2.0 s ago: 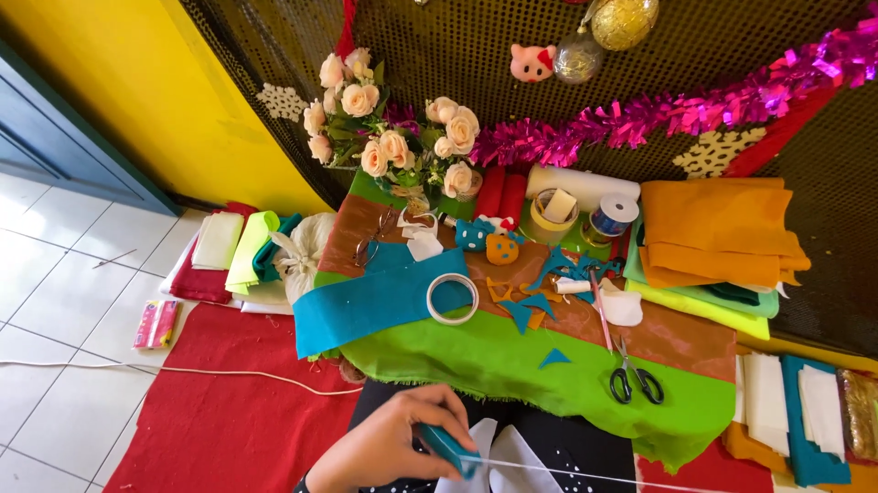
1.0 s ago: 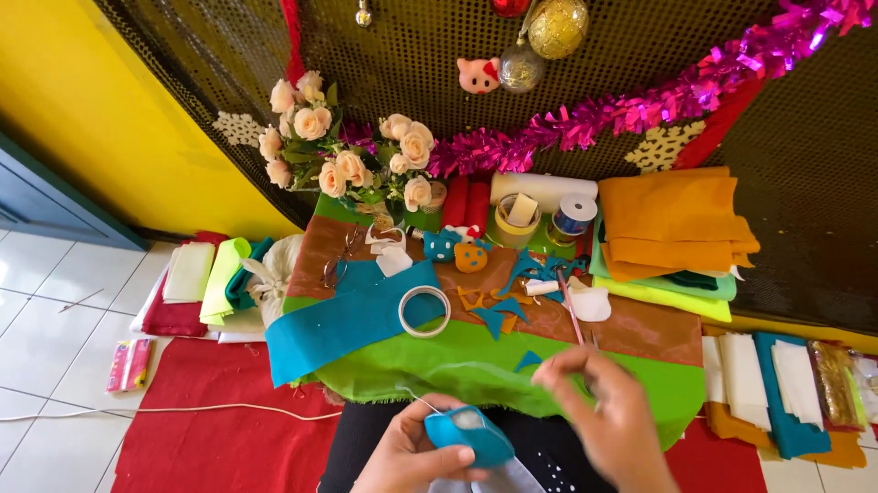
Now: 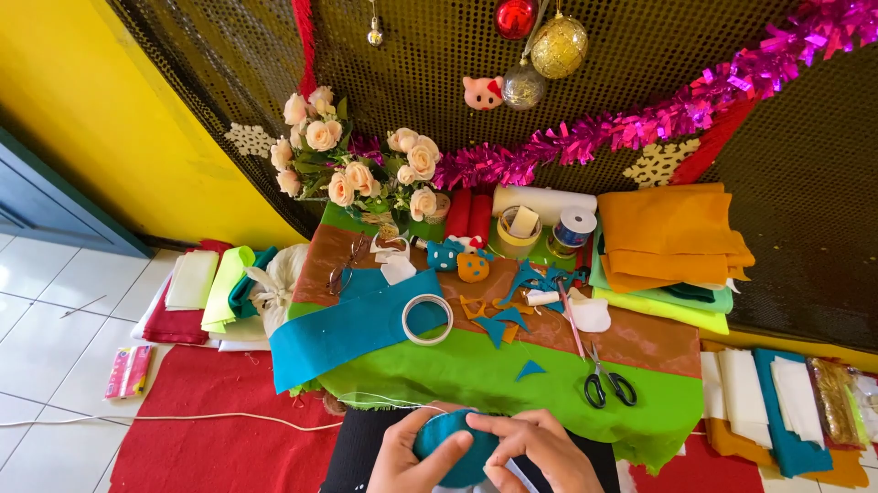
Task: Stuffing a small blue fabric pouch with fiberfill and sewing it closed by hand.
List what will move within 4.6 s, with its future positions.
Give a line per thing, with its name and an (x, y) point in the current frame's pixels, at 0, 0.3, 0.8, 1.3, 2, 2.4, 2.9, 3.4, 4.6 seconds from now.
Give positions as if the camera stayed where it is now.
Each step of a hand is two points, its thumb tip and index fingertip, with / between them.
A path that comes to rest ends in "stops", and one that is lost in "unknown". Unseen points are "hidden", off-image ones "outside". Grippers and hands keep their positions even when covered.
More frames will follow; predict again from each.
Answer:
small blue felt pouch: (457, 448) (459, 450) (458, 453) (458, 458) (474, 450) (480, 458) (486, 462) stops
sewing needle with white thread: (405, 403) (418, 405) (424, 424) (431, 450) (430, 458) (428, 474) (420, 485) (421, 485) (413, 405)
left hand: (466, 441)/(468, 420) (453, 429)/(459, 417) (456, 446)/(450, 427) (461, 455)/(446, 450) (464, 457)/(458, 454) (473, 473)/(465, 460) (476, 480)/(474, 471) (476, 479)/(473, 473) (471, 488)/(479, 453)
right hand: (491, 480)/(498, 474) (489, 478)/(498, 473) (472, 479)/(476, 475) (460, 470)/(475, 489) (474, 491)/(478, 484) outside outside outside outside

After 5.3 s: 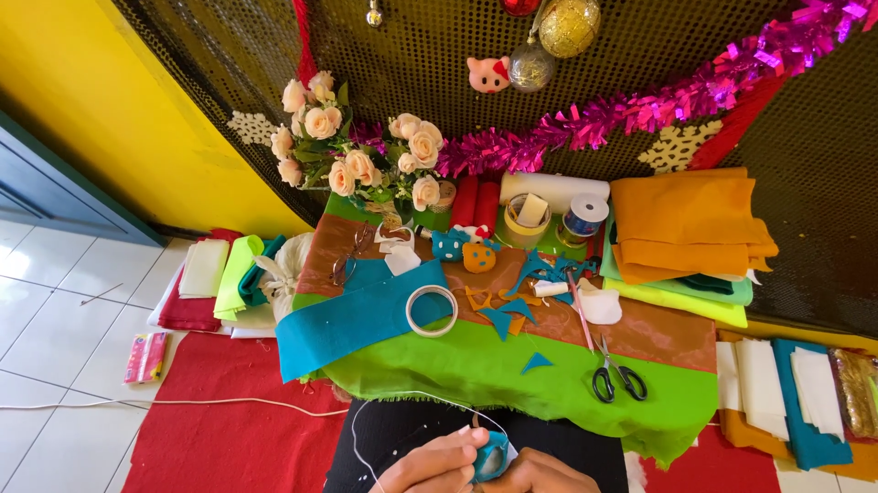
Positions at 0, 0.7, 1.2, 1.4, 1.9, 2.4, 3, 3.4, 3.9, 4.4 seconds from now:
small blue felt pouch: (490, 456) (488, 456) (487, 454) (487, 454) (465, 469) (467, 468) (444, 454) (445, 488) outside (430, 479)
sewing needle with white thread: (412, 393) (412, 407) (433, 488) (440, 482) (475, 426) (519, 416) (762, 429) (477, 433) (505, 472) (547, 468)
left hand: (459, 482)/(471, 451) (460, 488)/(467, 471) (467, 478)/(469, 471) (476, 471)/(468, 469) (465, 456)/(466, 451) (464, 453)/(464, 449) (439, 437)/(441, 430) (435, 471)/(432, 476) outside (420, 452)/(418, 452)
right hand: outside outside outside/(490, 491) outside/(490, 483) (482, 439)/(480, 439) (540, 396)/(532, 395) (756, 432)/(750, 428) (523, 452)/(522, 459) (511, 471)/(503, 475) (548, 481)/(545, 480)

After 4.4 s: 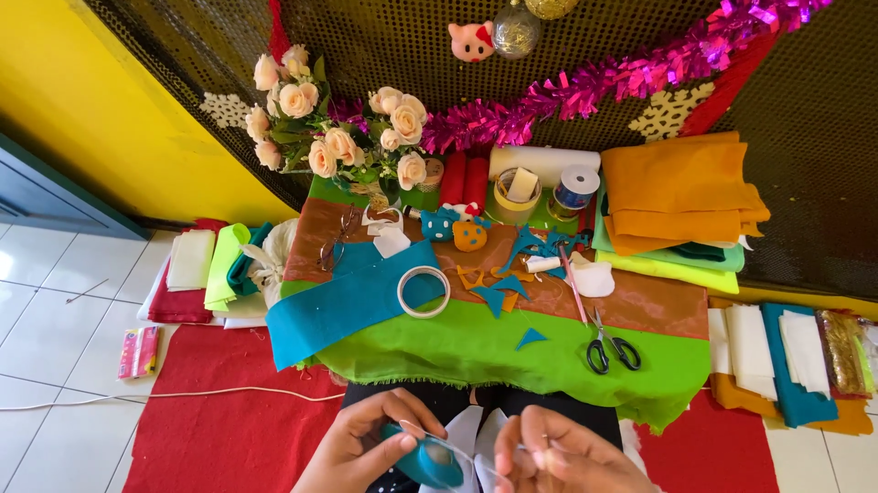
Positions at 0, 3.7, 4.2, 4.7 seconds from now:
small blue felt pouch: (428, 460) (438, 385) (430, 417) (440, 412)
left hand: (417, 435)/(416, 434) (451, 385)/(451, 365) (451, 446)/(455, 426) (436, 406)/(465, 400)

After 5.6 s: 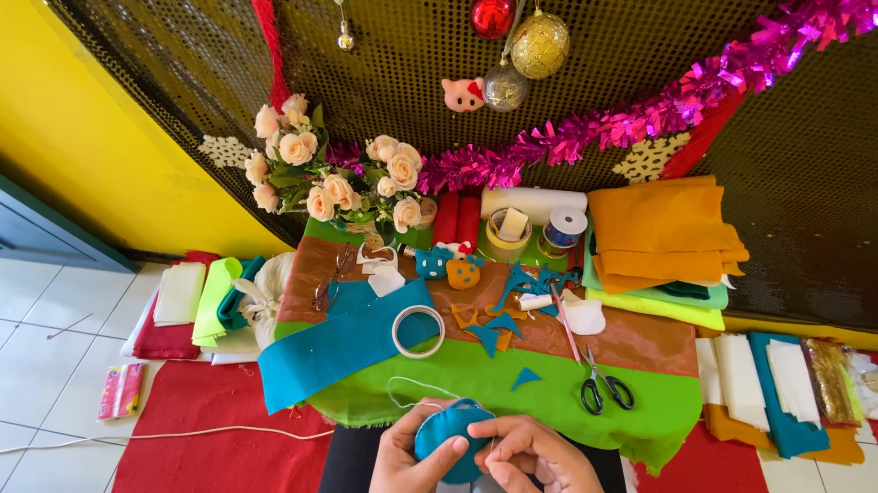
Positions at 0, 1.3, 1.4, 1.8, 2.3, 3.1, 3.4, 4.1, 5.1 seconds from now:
small blue felt pouch: (454, 440) (463, 459) (463, 460) (465, 461) (471, 460) (480, 454) stops
sewing needle with white thread: (491, 446) (450, 457) (451, 457) (450, 464) (449, 471) (449, 484) (449, 488) (450, 488) (427, 480)
left hand: (462, 446)/(459, 420) (466, 469)/(465, 438) (463, 469)/(461, 439) (465, 471)/(463, 449) (467, 474)/(464, 456) (473, 481)/(474, 459) (477, 490)/(474, 462) (473, 490)/(471, 465) (467, 486)/(469, 464)
right hand: (495, 469)/(501, 466) outside outside outside stops

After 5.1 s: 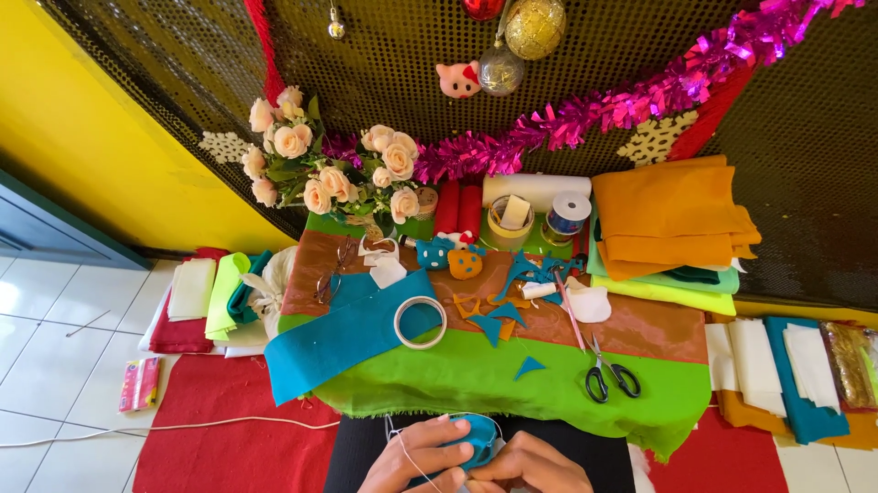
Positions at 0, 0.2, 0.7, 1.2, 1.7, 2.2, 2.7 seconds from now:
small blue felt pouch: (476, 441) (475, 438) (468, 462) (458, 468) (459, 475) (453, 480) (432, 469)
sewing needle with white thread: (423, 472) (423, 472) (454, 462) (479, 454) (470, 432) (474, 449) (525, 408)
left hand: (463, 478)/(465, 456) (464, 482)/(468, 463) (471, 467)/(459, 459) (485, 482)/(471, 423) outside/(453, 400) (453, 467)/(453, 404) (447, 455)/(451, 398)
right hand: (468, 485)/(480, 488) (469, 483)/(478, 486) (482, 485)/(503, 481) (490, 473)/(507, 464) (482, 431)/(480, 433) (477, 445)/(487, 444) (544, 387)/(543, 387)

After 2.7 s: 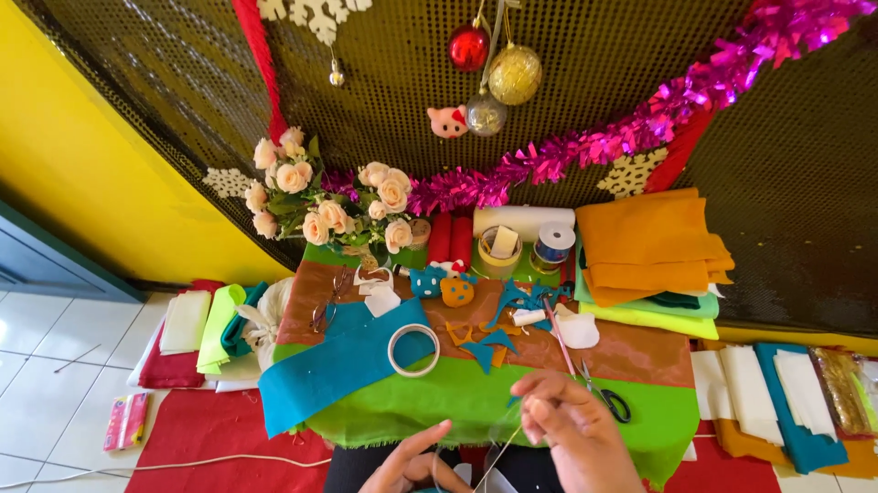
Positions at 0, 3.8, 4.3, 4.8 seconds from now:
small blue felt pouch: (428, 490) (388, 487) (462, 474) (469, 462)
sewing needle with white thread: (519, 429) (749, 339) (589, 377) (455, 442)
left hand: (443, 476)/(448, 419) (372, 491)/(418, 472) outside/(469, 432) (484, 487)/(479, 440)
right hand: (537, 408)/(536, 408) (808, 316)/(805, 322) (595, 388)/(593, 383) outside/(505, 492)

